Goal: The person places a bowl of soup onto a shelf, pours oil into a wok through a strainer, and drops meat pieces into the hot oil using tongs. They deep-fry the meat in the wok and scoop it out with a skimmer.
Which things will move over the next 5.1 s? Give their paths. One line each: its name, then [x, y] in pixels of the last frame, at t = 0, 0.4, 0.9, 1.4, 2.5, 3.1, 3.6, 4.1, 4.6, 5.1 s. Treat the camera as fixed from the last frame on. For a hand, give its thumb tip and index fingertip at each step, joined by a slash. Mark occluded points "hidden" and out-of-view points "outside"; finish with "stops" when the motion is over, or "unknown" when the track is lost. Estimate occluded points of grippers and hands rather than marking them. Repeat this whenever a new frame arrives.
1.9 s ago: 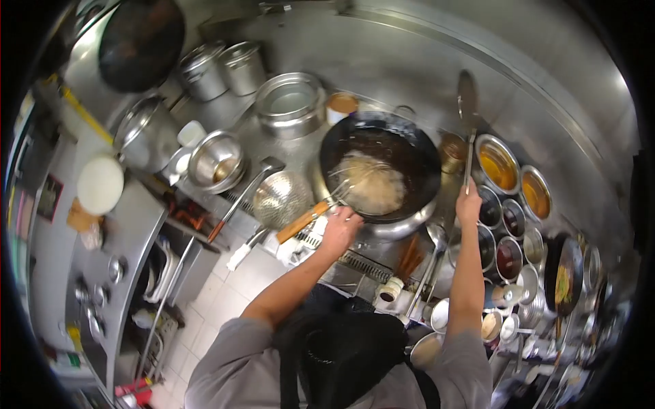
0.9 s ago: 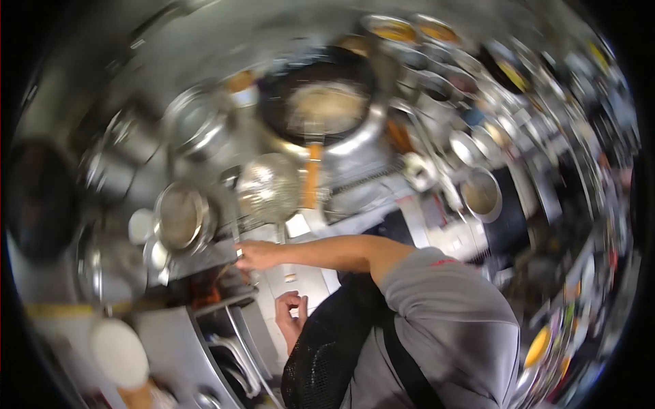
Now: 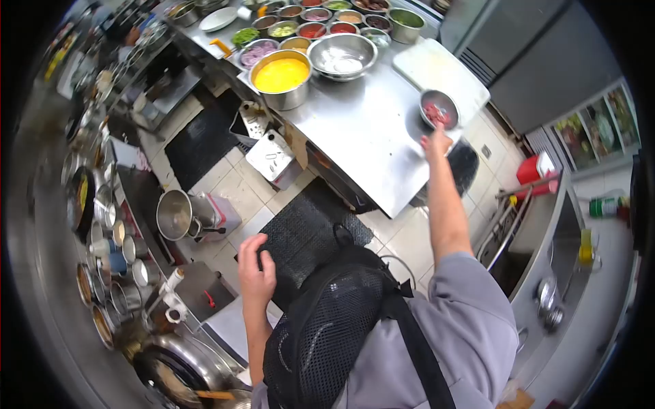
small steel bowl: [439, 110] [356, 135] [223, 304] [216, 335] [163, 351] [169, 396] outside outside stops
metal tongs: hidden hidden hidden [198, 236] [133, 299] [145, 378] [146, 381] [143, 386] [168, 406] [148, 403]
meat pieces: [437, 113] [356, 139] [225, 300] [225, 330] [168, 352] [171, 395] outside outside stops
left hand: [262, 252]/[261, 237] [274, 242]/[269, 235] [235, 319]/[223, 316] [220, 341]/[217, 345] [176, 357]/[175, 363] [181, 399]/[185, 401] outside outside outside outside
right hand: [434, 120]/[435, 129] [374, 144]/[377, 135] [210, 266]/[210, 261] [202, 233]/[207, 228] [138, 285]/[142, 288] [141, 368]/[137, 367] [144, 375]/[138, 370] [139, 377]/[133, 375] [159, 398]/[156, 397] [142, 395]/[140, 394]

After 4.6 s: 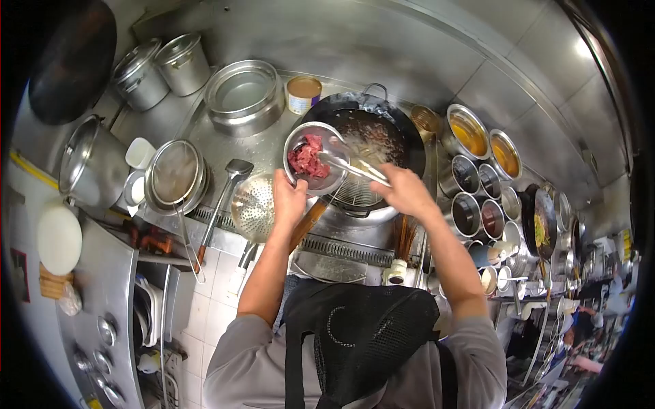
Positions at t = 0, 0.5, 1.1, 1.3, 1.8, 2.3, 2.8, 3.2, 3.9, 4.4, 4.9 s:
small steel bowl: [316, 158] [319, 148] [289, 165] [298, 158] [316, 155] [307, 158] [312, 153] [323, 152] [296, 156] [270, 161] [267, 170]
metal tongs: [355, 168] [389, 145] [389, 119] [379, 131] [376, 158] [411, 154] [401, 143] [355, 171] [366, 123] [364, 155] [358, 129]
meat pieces: [308, 157] [315, 157] [285, 172] [293, 165] [311, 164] [301, 168] [306, 163] [315, 159] [343, 120] [347, 134] [347, 134]
left hand: [301, 179]/[296, 172] [309, 166]/[303, 158] [281, 185]/[274, 179] [288, 179]/[281, 173] [308, 172]/[301, 168] [299, 176]/[291, 169] [306, 172]/[298, 169] [308, 171]/[302, 169] [290, 174]/[281, 172] [265, 182]/[257, 178] [262, 191]/[255, 185]
right hand: [375, 180]/[380, 167] [404, 164]/[406, 154] [402, 136]/[412, 130] [396, 149]/[402, 138] [396, 176]/[397, 164] [423, 168]/[431, 162] [414, 164]/[422, 154] [374, 185]/[375, 173] [378, 134]/[387, 126] [386, 164]/[386, 148] [375, 139]/[378, 129]

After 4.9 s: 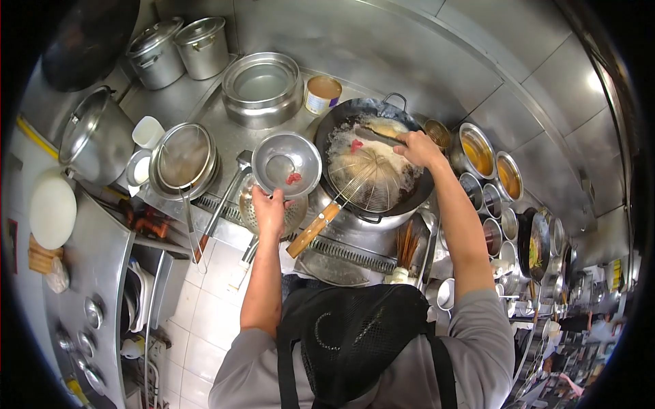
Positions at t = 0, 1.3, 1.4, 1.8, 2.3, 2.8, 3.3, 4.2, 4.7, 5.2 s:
small steel bowl: [287, 166] [296, 151] [295, 151] [283, 180] [171, 319] [127, 375] [91, 390] hidden hidden hidden
metal tongs: [381, 136] [403, 130] [416, 132] [432, 215] [388, 220] [232, 288] [209, 311] [357, 357] [401, 335] hidden
left hand: [280, 186]/[272, 180] [287, 171]/[279, 169] [287, 172]/[278, 170] [268, 204]/[259, 195] [180, 337]/[180, 335] [130, 382]/[132, 379] [120, 385]/[123, 384] [198, 332]/[200, 334] [243, 320]/[241, 317] [211, 323]/[212, 322]
right hand: [396, 149]/[399, 139] [414, 145]/[424, 139] [422, 151]/[432, 146] [434, 224]/[445, 215] [386, 248]/[396, 228] [248, 314]/[250, 294] [222, 329]/[222, 313] [348, 364]/[360, 366] [400, 347]/[406, 346] [377, 344]/[380, 335]

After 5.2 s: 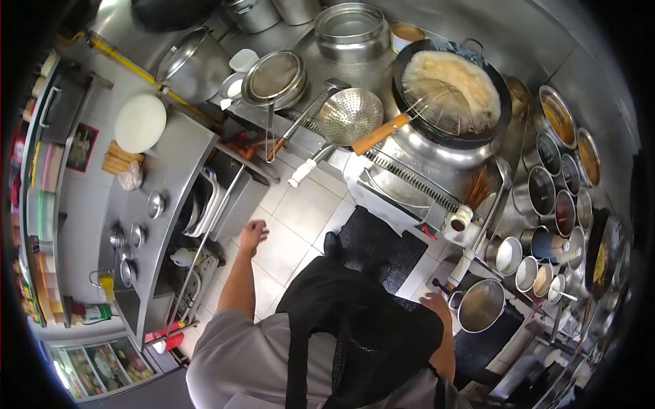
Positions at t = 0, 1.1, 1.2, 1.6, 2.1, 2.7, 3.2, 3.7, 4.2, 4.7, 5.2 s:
fine mesh strainer: [273, 77] [441, 29] [469, 34] [458, 52] [469, 67] [509, 78] [451, 60] [451, 63] [513, 81] [490, 71] [498, 61]
perforated skimmer with white handle: [350, 117] [350, 117] [350, 117] [348, 113] [327, 86] [321, 57] [317, 63] [317, 57] [334, 41] [351, 49] [344, 45]
left hand: [263, 218]/[264, 220] [303, 150]/[303, 143] [304, 152]/[303, 148] [324, 166]/[323, 169] [325, 155]/[320, 159] [330, 135]/[321, 136] [325, 135]/[317, 135] [323, 126]/[315, 126] [336, 109]/[327, 109] [343, 121]/[336, 118] [342, 115]/[334, 112]
right hand: [420, 297]/[427, 291] [397, 112]/[400, 113] [433, 122]/[436, 122] [480, 119]/[484, 119] [504, 129]/[507, 129] [514, 141]/[516, 142] [488, 110]/[490, 108] [488, 114]/[490, 114] [518, 145]/[521, 147] [496, 122]/[495, 131] [515, 128]/[518, 125]

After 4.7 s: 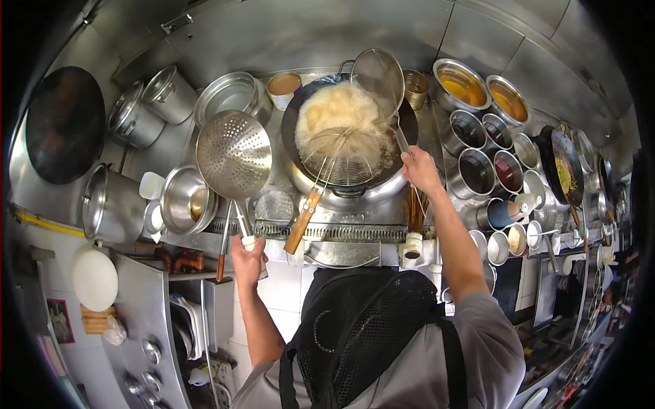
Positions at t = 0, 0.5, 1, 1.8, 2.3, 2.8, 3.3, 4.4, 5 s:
fine mesh strainer: [378, 85] [381, 71] [398, 87] [379, 85] [371, 8] [385, 73] [387, 102] [383, 76] [391, 109]
perforated skimmer with white handle: [234, 154] [226, 152] [293, 94] [317, 82] [322, 93] [315, 99] [284, 105] [274, 112] [277, 114]
meat pieces: hidden hidden hidden [361, 92] [329, 93] [323, 100] [294, 105] [284, 111] [286, 113]
left hand: [262, 236]/[256, 236] [259, 230]/[251, 229] [281, 163]/[267, 155] [323, 143]/[313, 143] [330, 149]/[330, 153] [320, 152]/[319, 157] [294, 161]/[295, 165] [290, 173]/[289, 176] [295, 176]/[292, 179]
right hand: [405, 152]/[407, 160] [426, 148]/[428, 142] [436, 157]/[441, 153] [399, 146]/[400, 155] [425, 114]/[427, 103] [419, 156]/[422, 152] [405, 157]/[404, 164] [436, 145]/[439, 141] [424, 163]/[426, 169]

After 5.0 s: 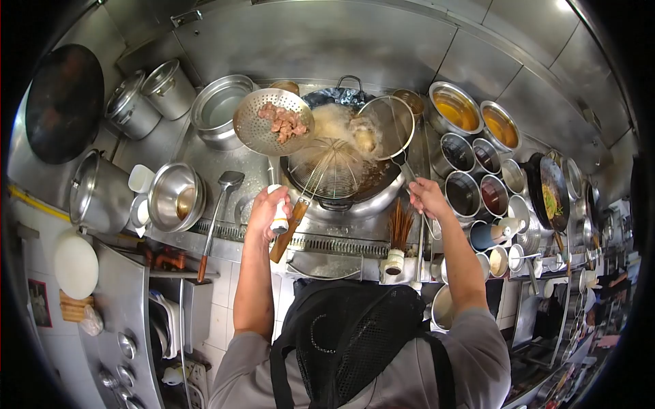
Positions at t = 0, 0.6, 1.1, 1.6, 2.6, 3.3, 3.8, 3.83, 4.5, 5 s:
fine mesh strainer: [384, 128] [392, 102] [363, 69] [338, 120] [373, 102] [389, 118] [382, 106] [378, 103] [364, 90] [353, 110]
perforated skimmer with white handle: [273, 122] [275, 124] [307, 123] [260, 78] [288, 72] [284, 98] [294, 114] [295, 114] [301, 89] [300, 85]
meat pieces: [283, 122] [284, 125] [319, 124] [274, 79] [302, 73] [295, 98] [301, 116] [302, 116] [318, 91] [314, 85]
left hand: [285, 185]/[282, 187] [289, 186]/[286, 187] [308, 176]/[311, 180] [253, 145]/[259, 150] [281, 137]/[288, 142] [284, 161]/[291, 164] [307, 163]/[305, 167] [309, 163]/[307, 167] [289, 149]/[295, 153] [287, 149]/[296, 153]
right hand: [411, 182]/[412, 189] [413, 168]/[413, 174] [401, 157]/[400, 155] [416, 152]/[414, 146] [433, 157]/[435, 153] [423, 171]/[426, 176] [410, 168]/[408, 176] [409, 167]/[408, 174] [408, 150]/[409, 146] [399, 160]/[401, 160]

